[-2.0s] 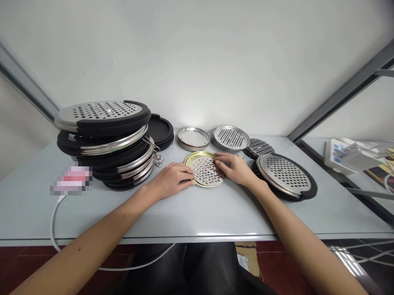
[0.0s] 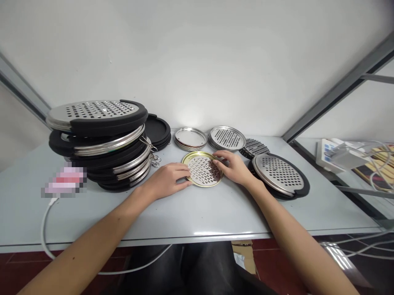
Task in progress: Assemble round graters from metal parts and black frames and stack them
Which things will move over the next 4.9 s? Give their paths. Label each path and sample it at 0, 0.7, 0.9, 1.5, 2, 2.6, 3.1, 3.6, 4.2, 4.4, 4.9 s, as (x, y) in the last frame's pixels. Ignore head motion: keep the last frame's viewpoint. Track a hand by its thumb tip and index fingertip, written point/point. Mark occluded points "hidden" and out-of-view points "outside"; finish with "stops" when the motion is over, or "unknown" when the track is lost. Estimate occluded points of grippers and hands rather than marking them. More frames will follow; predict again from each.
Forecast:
flat spiked metal disc: (204, 171) (203, 170) (203, 171) (199, 175) stops
gold-rimmed metal tray: (199, 166) (200, 168) (200, 169) (198, 173) stops
left hand: (191, 183)/(193, 178) (189, 175)/(191, 160) (187, 172)/(192, 159) (179, 167)/(190, 159) (180, 167)/(189, 158) (183, 168)/(191, 161) (190, 173)/(191, 158) (191, 196)/(193, 162) stops
right hand: (214, 161)/(211, 156) (214, 168)/(212, 168) (214, 170)/(212, 171) (210, 173)/(208, 174) (207, 176)/(205, 178) (207, 174)/(205, 177) (216, 162)/(211, 160) (210, 168)/(205, 161) (201, 192)/(195, 172) (203, 190)/(198, 174) (204, 185)/(198, 174)

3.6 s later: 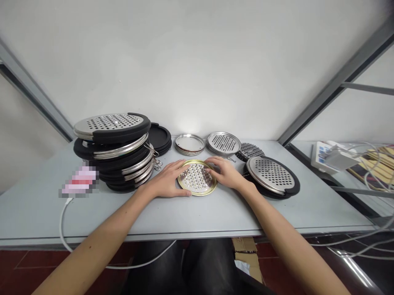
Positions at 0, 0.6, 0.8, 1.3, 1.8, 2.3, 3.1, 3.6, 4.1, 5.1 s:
right hand: (207, 170)/(203, 164) (199, 192)/(193, 174) (201, 190)/(196, 176) (202, 186)/(197, 176) (202, 191)/(196, 171) (201, 190)/(202, 155) (201, 189)/(201, 162) (200, 190)/(203, 158) (203, 178)/(205, 155) (216, 149)/(213, 149)

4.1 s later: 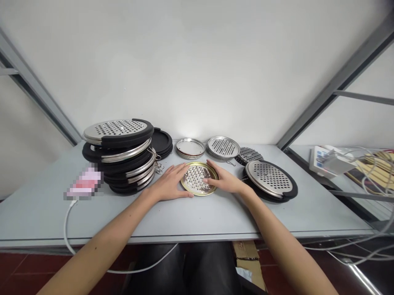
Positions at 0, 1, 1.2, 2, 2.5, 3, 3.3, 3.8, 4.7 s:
gold-rimmed metal tray: (199, 179) (198, 188) (198, 188) (198, 188) (198, 188) (198, 188) (198, 188) (198, 188) hidden
perforated steel lid: (223, 147) (222, 144) (222, 144) (202, 153) (198, 161) (196, 164) (197, 166) (198, 171) (197, 175)
left hand: (193, 198)/(192, 165) (189, 194)/(188, 165) (189, 192)/(188, 165) (190, 178)/(177, 148) (192, 181)/(179, 150) (193, 179)/(183, 155) (193, 182)/(186, 160) (195, 185)/(188, 164) (193, 191)/(188, 162)
right hand: (204, 181)/(205, 159) (216, 153)/(213, 153) (217, 151)/(214, 153) (223, 147)/(220, 149) (213, 154)/(211, 147) (205, 180)/(210, 149) (206, 181)/(209, 153) (208, 182)/(209, 159) (207, 190)/(205, 164)

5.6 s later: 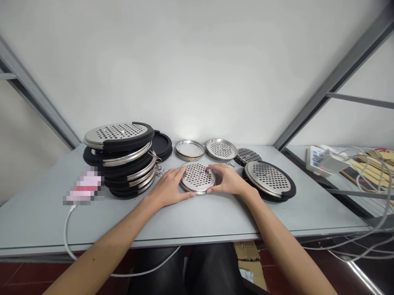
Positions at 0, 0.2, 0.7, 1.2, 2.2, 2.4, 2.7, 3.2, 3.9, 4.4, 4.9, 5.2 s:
perforated steel lid: (198, 178) (198, 178) (196, 177) (196, 179) (201, 173) (200, 174) (199, 172) (196, 161) (197, 170) (205, 172) (203, 175) (202, 175)
left hand: (194, 195)/(188, 166) (194, 195)/(189, 170) (193, 196)/(187, 168) (194, 194)/(190, 169) (193, 179)/(191, 169) (196, 186)/(192, 169) (193, 181)/(194, 170) (187, 171)/(186, 167) (191, 182)/(194, 171) (187, 179)/(190, 165) (190, 182)/(190, 169) (190, 181)/(190, 170)
right hand: (208, 193)/(205, 169) (208, 193)/(206, 169) (207, 187)/(205, 168) (201, 187)/(198, 166) (208, 183)/(204, 166) (210, 176)/(205, 167) (209, 173)/(207, 163) (210, 170)/(206, 162) (204, 179)/(201, 168) (207, 180)/(206, 172) (202, 192)/(192, 182) (198, 194)/(190, 184)

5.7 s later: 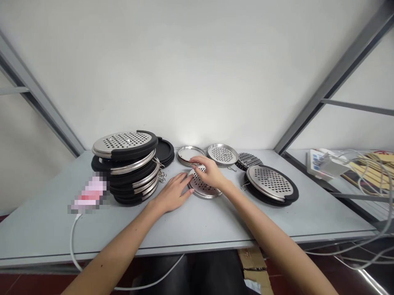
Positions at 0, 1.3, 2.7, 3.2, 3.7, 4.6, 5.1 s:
perforated steel lid: (206, 182) (206, 182) (206, 182) (206, 182) (215, 185) (220, 173) (219, 177)
round black frame with clip: (161, 151) (164, 149) (205, 149) (204, 149) (199, 160) (191, 179) (195, 185)
left hand: (193, 191)/(193, 175) (192, 193)/(191, 175) (191, 192)/(192, 179) (183, 176)/(179, 157) (183, 178)/(186, 167) (189, 188)/(193, 175) (193, 202)/(201, 195)
right hand: (194, 166)/(188, 161) (177, 151)/(169, 151) (215, 150)/(208, 145) (216, 156)/(213, 146) (203, 177)/(200, 168) (224, 180)/(222, 171) (221, 185)/(217, 179)

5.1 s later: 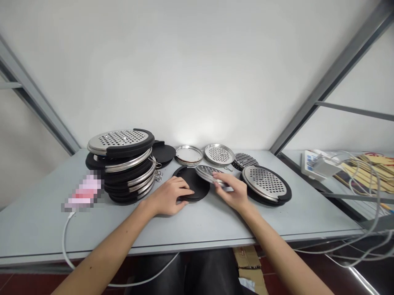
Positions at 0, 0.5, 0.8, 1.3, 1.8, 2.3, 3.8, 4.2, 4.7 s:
perforated steel lid: (214, 175) (209, 179) (207, 180) (203, 185) (202, 186) (201, 190) (201, 184) stops
round black frame with clip: (191, 184) (188, 183) (188, 183) (191, 185) (191, 186) (193, 190) (198, 187) stops
left hand: (189, 201)/(197, 194) (192, 197)/(197, 182) (192, 197)/(195, 182) (192, 204)/(192, 175) (193, 207)/(189, 171) (192, 211)/(191, 172) (189, 200)/(188, 171) (190, 201)/(189, 172) (186, 200)/(185, 169)
right hand: (217, 184)/(213, 178) (206, 200)/(199, 193) (216, 178)/(213, 174) (210, 182)/(207, 174) (206, 194)/(204, 176) (206, 198)/(202, 176) (208, 202)/(209, 168) (207, 205)/(206, 171) (209, 203)/(210, 168)

